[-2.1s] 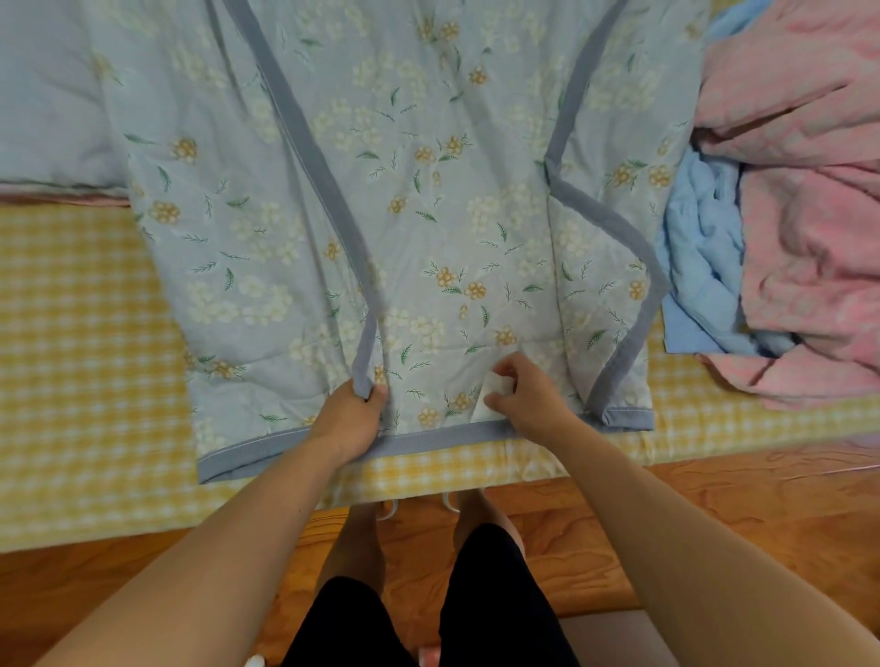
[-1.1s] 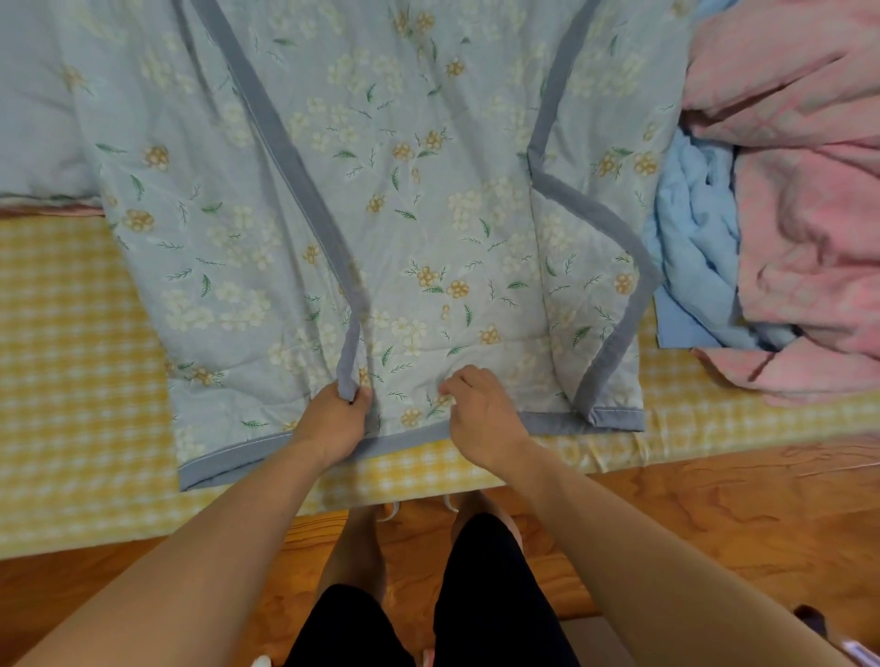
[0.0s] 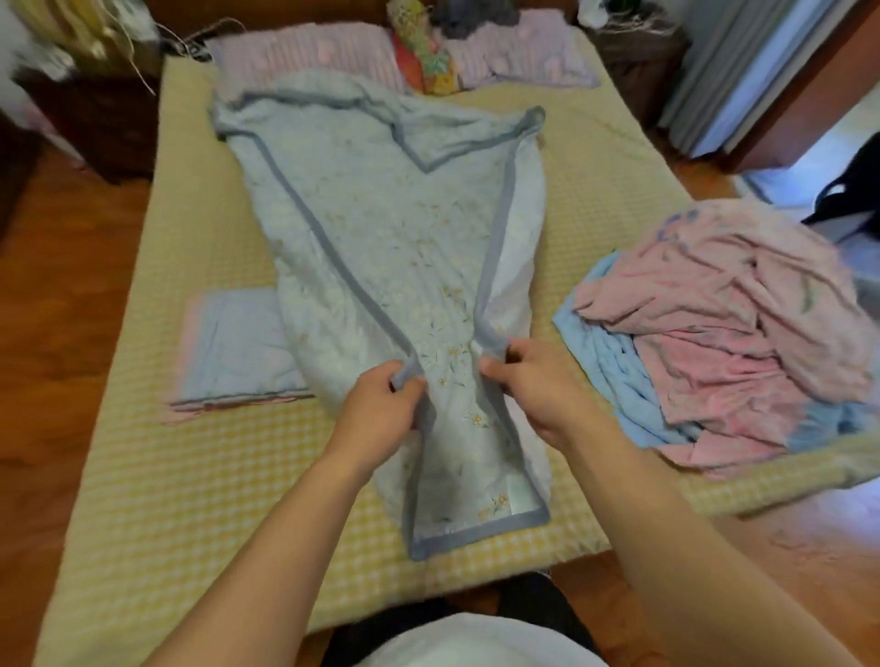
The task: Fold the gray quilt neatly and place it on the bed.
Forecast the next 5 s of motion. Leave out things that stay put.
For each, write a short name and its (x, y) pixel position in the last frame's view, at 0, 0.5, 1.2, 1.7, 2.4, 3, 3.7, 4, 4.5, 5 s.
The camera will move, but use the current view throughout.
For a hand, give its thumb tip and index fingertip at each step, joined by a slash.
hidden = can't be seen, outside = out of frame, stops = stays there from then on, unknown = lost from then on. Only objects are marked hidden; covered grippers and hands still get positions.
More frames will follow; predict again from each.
gray floral quilt: (413, 275) (373, 245) (367, 235) (421, 244) (477, 203) (489, 226) (589, 208) (667, 167) (632, 240) (809, 202)
left hand: (423, 377)/(408, 402) (410, 338)/(441, 349) (409, 279)/(421, 317) (461, 82)/(467, 89) outside outside (869, 265)/(801, 279) (628, 218)/(657, 188) (707, 197)/(702, 198) (726, 99)/(682, 107)
right hand: (480, 361)/(484, 376) (420, 341)/(420, 345) (410, 316)/(392, 314) (442, 441)/(490, 372) (489, 400)/(503, 399) (615, 428)/(603, 420) (705, 301)/(738, 295) (723, 273)/(705, 271) outside unknown

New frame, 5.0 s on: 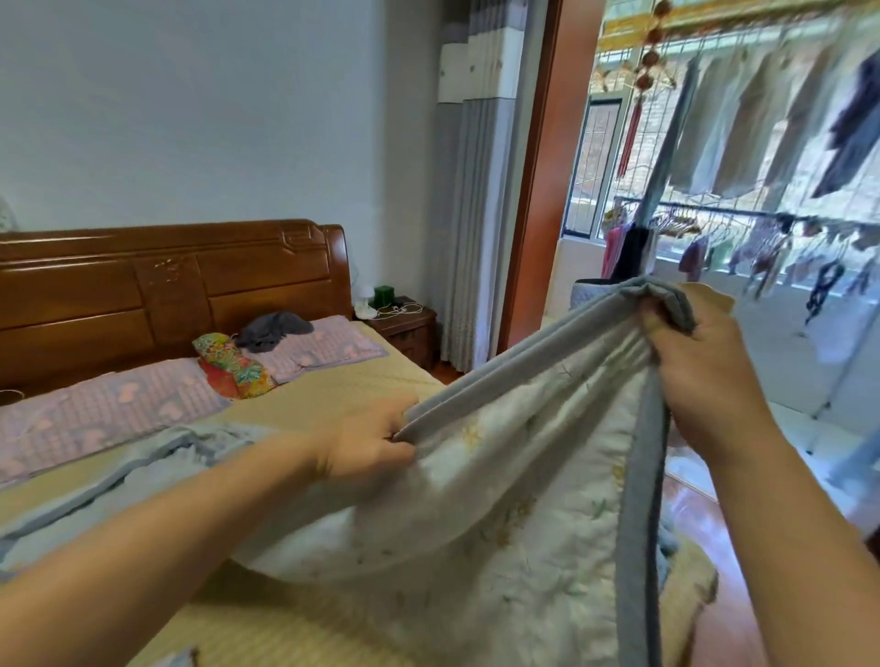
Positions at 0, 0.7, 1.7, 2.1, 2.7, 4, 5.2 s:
gray floral quilt: (474, 516) (441, 524) (357, 609) outside (474, 565) (433, 595) (427, 576)
left hand: (421, 453)/(404, 456) (343, 517)/(326, 546) (222, 529)/(209, 569) (372, 562)/(370, 587) (342, 549)/(323, 554) (451, 490)/(435, 471) (391, 589)/(374, 613)
right hand: (642, 289)/(622, 297) (598, 278)/(591, 288) (526, 387)/(530, 405) (346, 610)/(311, 570) (554, 285)/(537, 271) (512, 367)/(492, 366) (519, 289)/(522, 321)

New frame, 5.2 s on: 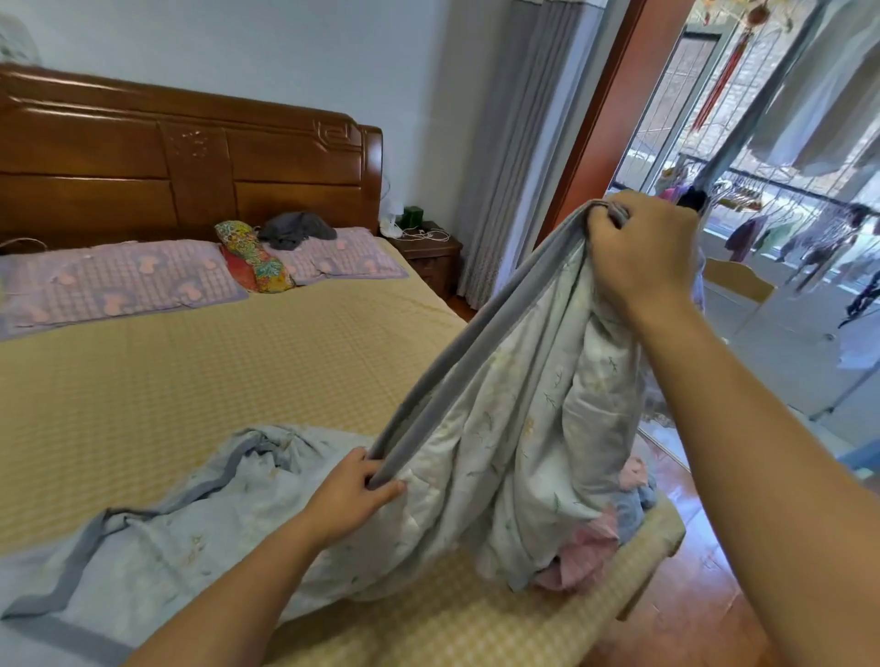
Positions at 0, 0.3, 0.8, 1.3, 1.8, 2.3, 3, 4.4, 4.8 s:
gray floral quilt: (447, 474) (440, 477) (420, 485) (353, 635) (101, 158) (15, 261) (241, 420) (394, 630) outside
left hand: (402, 482)/(383, 499) (365, 494)/(358, 522) (293, 489)/(303, 463) outside unknown
right hand: (608, 203)/(603, 239) (625, 227)/(613, 243) (594, 259)/(589, 277) (514, 554)/(538, 529) outside outside/(452, 28) (355, 208)/(370, 222) (478, 431)/(503, 442) outside

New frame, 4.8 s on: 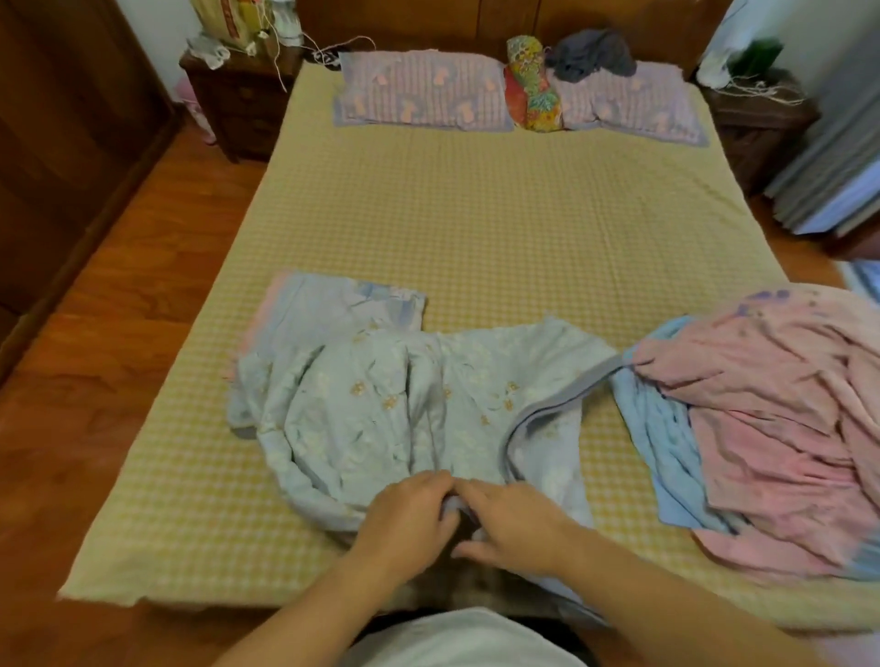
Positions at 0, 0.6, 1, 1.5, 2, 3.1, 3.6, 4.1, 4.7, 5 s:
gray floral quilt: (433, 419) (426, 444) (397, 441) (389, 436) (414, 420) (317, 452) (381, 449) (358, 425) (351, 437) (327, 423)
left hand: (456, 502)/(451, 500) (366, 525)/(344, 531) (475, 513)/(481, 476) (485, 457)/(478, 462) (184, 310)/(201, 298) (455, 385)/(429, 376) (326, 462)/(348, 417) (283, 442)/(283, 446) (305, 459)/(314, 447) (416, 445)/(399, 442)
right hand: (456, 539)/(448, 499) (652, 456)/(627, 422) (564, 471)/(543, 461) (557, 448)/(555, 462) (626, 365)/(618, 380) (451, 356)/(493, 376) (510, 324)/(541, 356) (514, 283)/(536, 322) (498, 265)/(521, 303) (456, 275)/(483, 302)

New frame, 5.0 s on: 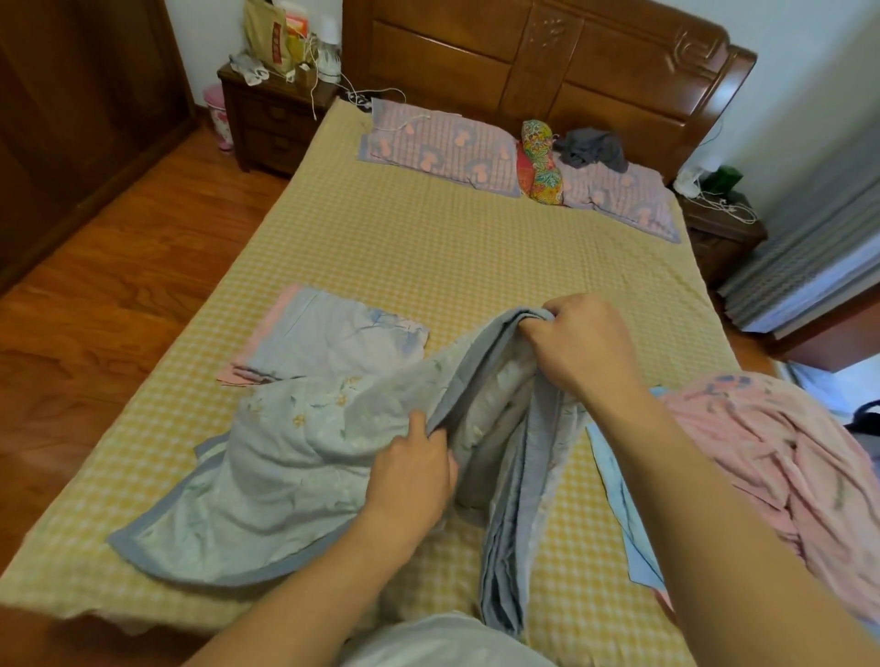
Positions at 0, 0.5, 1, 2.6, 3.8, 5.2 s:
gray floral quilt: (378, 433) (429, 431) (485, 365) (479, 412) (492, 507) (530, 382)
left hand: (446, 468)/(432, 463) (387, 435)/(378, 439) (271, 339)/(269, 343) (346, 406)/(339, 419) (505, 467)/(492, 444) (402, 299)/(404, 292)
right hand: (530, 318)/(550, 345) (577, 310)/(596, 340) (721, 214)/(715, 232) (694, 329)/(689, 326) (543, 439)/(556, 452) (618, 269)/(652, 282)

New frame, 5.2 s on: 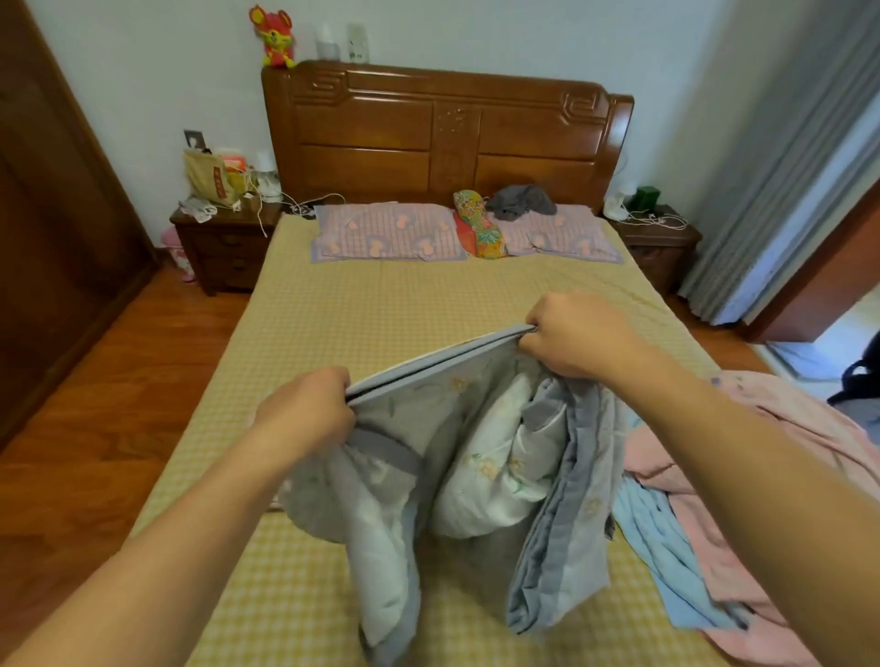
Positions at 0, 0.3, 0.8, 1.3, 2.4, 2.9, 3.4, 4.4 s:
gray floral quilt: (474, 461) (474, 423) (519, 463) (491, 483) (499, 562) (502, 553) (497, 549) (497, 492)
left hand: (341, 410)/(341, 402) (296, 378)/(299, 373) (491, 419)/(456, 428) (391, 406)/(392, 409) outside (389, 583)/(379, 602) outside (321, 411)/(323, 413)
right hand: (525, 335)/(554, 342) (555, 293)/(580, 309) (502, 319)/(525, 333) (525, 331)/(554, 338) outside outside outside (615, 448)/(633, 451)

